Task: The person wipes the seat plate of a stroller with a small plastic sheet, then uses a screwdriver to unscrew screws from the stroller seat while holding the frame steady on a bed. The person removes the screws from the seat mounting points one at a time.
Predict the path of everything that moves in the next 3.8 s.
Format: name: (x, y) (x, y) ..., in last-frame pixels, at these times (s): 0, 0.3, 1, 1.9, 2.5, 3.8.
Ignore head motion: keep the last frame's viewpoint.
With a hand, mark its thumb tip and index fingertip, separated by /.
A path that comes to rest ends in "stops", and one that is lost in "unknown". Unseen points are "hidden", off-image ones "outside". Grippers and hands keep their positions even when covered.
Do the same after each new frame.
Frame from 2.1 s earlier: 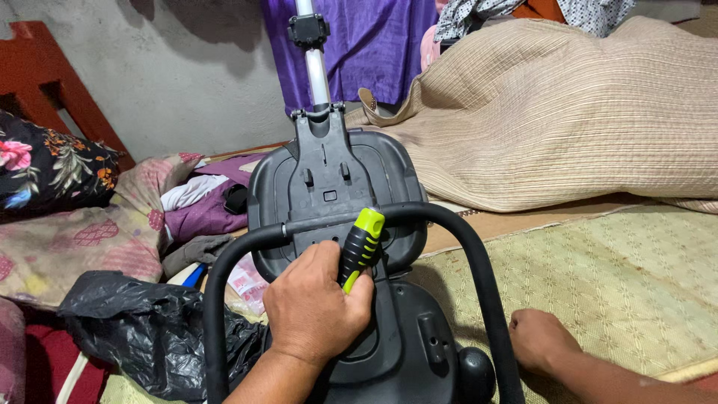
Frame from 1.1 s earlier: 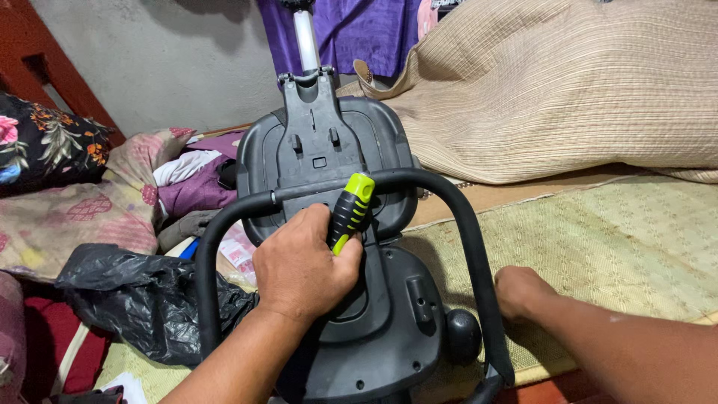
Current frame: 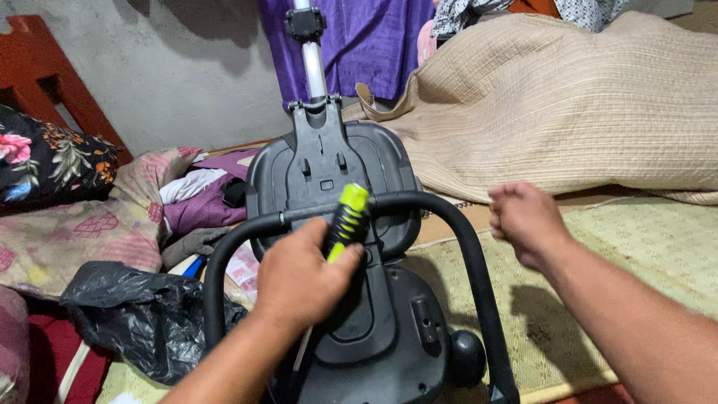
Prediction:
green and black screwdriver: (340, 240) (283, 220) (205, 188) (268, 159) (271, 164) (274, 165)
left hand: (356, 249)/(330, 245) (307, 223)/(294, 236) (239, 186)/(226, 180) (304, 162)/(285, 155) (305, 169)/(287, 162) (307, 169)/(285, 161)
right hand: (494, 201)/(489, 197) (471, 164)/(465, 157) (341, 219)/(336, 212) (337, 228)/(338, 216) stops

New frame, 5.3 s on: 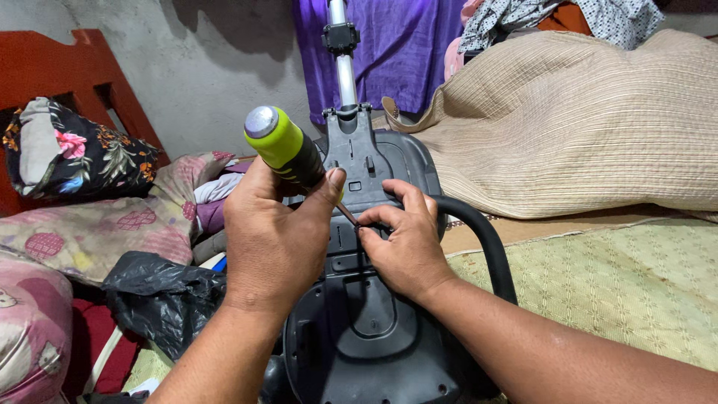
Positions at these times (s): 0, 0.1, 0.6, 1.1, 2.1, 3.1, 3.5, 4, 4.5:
green and black screwdriver: (309, 175) (308, 175) (294, 171) (258, 172) (263, 172) (242, 201) (233, 201) (233, 192) (245, 180)
left hand: (341, 177)/(320, 165) (339, 177)/(320, 165) (329, 176)/(310, 170) (291, 168)/(280, 172) (295, 165)/(287, 169) (262, 184)/(265, 190) (251, 183)/(254, 188) (255, 176)/(253, 184) (274, 167)/(270, 174)
right hand: (361, 236)/(362, 224) (361, 237)/(361, 225) (360, 234)/(363, 225) (362, 231)/(362, 226) (364, 230)/(366, 225) (371, 230)/(368, 220) (370, 225)/(370, 217) (388, 205)/(380, 197) (376, 212)/(373, 202)

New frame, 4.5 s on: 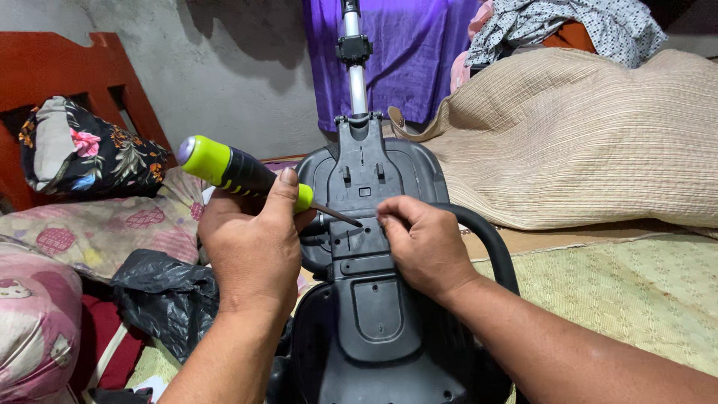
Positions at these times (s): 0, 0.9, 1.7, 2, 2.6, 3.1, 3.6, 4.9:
green and black screwdriver: (259, 182) (276, 184) (277, 187) (277, 187) (282, 186) (297, 181) (304, 178) (327, 174)
left hand: (287, 170)/(283, 177) (306, 177)/(298, 184) (308, 179)/(300, 186) (307, 178)/(302, 184) (313, 180)/(304, 184) (329, 183)/(314, 186) (337, 182)/(319, 180) (361, 184)/(315, 163)
right hand: (383, 218)/(380, 208) (370, 236)/(368, 231) (375, 236)/(376, 235) (374, 233)/(378, 238) (367, 234)/(369, 230) (370, 236)/(369, 229) (370, 238)/(372, 232) (358, 223)/(356, 215)

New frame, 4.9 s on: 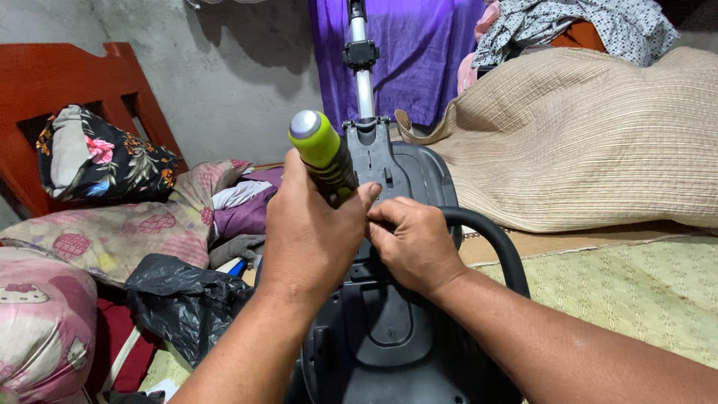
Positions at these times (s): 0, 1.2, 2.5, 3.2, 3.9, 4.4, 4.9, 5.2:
green and black screwdriver: (338, 180) (362, 192) (375, 175) (359, 171) (362, 169) (355, 169) (369, 174) (367, 173)
left hand: (372, 189)/(326, 168) (390, 204)/(379, 170) (372, 201)/(376, 179) (374, 202)/(372, 174) (381, 195)/(375, 174) (374, 192)/(372, 162) (380, 206)/(381, 198) (377, 197)/(373, 185)
right hand: (368, 227)/(366, 219) (377, 229)/(352, 168) (348, 196)/(363, 136) (353, 191)/(340, 126) (342, 187)/(333, 142) (357, 189)/(344, 139) (352, 195)/(342, 127) (338, 189)/(344, 159)

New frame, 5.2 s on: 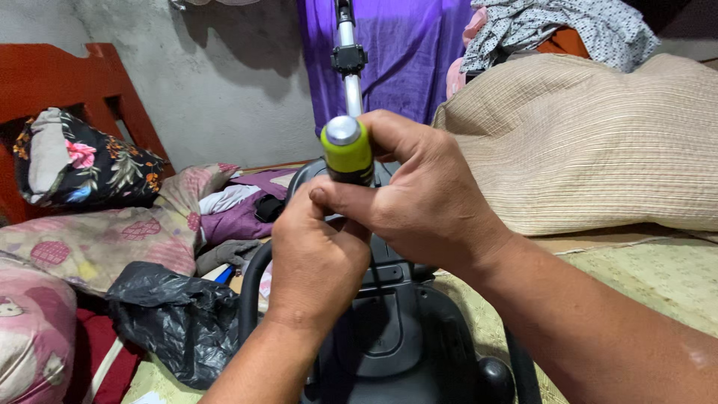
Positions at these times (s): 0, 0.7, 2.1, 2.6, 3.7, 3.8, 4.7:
green and black screwdriver: (352, 180) (357, 171) (307, 181) (330, 177) (334, 168) (335, 169) (307, 194)
left hand: (363, 203)/(359, 191) (370, 203)/(365, 187) (348, 199)/(330, 188) (359, 203)/(355, 185) (361, 184)/(343, 160) (360, 189)/(344, 160) (342, 202)/(322, 196)
right hand: (321, 196)/(328, 166) (329, 191)/(341, 146) (386, 238)/(376, 210) (341, 188)/(310, 135) (329, 180)/(317, 130) (323, 179)/(318, 137) (375, 256)/(377, 233)

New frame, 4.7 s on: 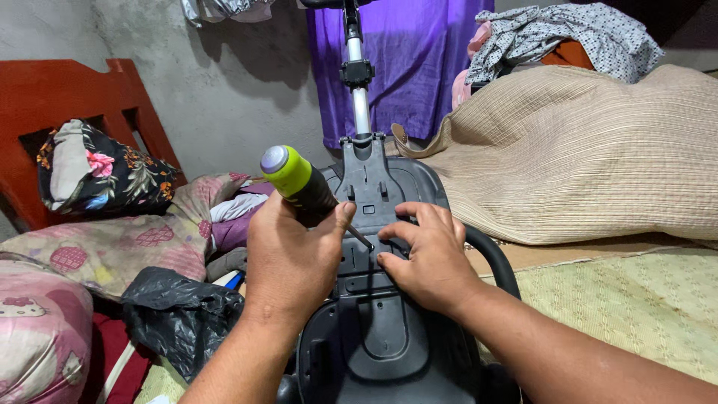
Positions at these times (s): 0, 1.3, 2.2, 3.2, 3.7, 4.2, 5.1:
green and black screwdriver: (316, 202) (352, 186) (349, 171) (385, 196) (366, 186) (344, 201) (344, 181)
left hand: (350, 209)/(331, 204) (378, 203)/(360, 177) (365, 187)/(350, 176) (396, 208)/(383, 187) (391, 192)/(365, 183) (382, 206)/(341, 185) (383, 185)/(350, 182)
right hand: (382, 263)/(384, 240) (371, 254)/(376, 242) (371, 254)/(380, 241) (373, 253)/(376, 215) (367, 256)/(370, 236) (370, 252)/(369, 233) (371, 254)/(374, 244)

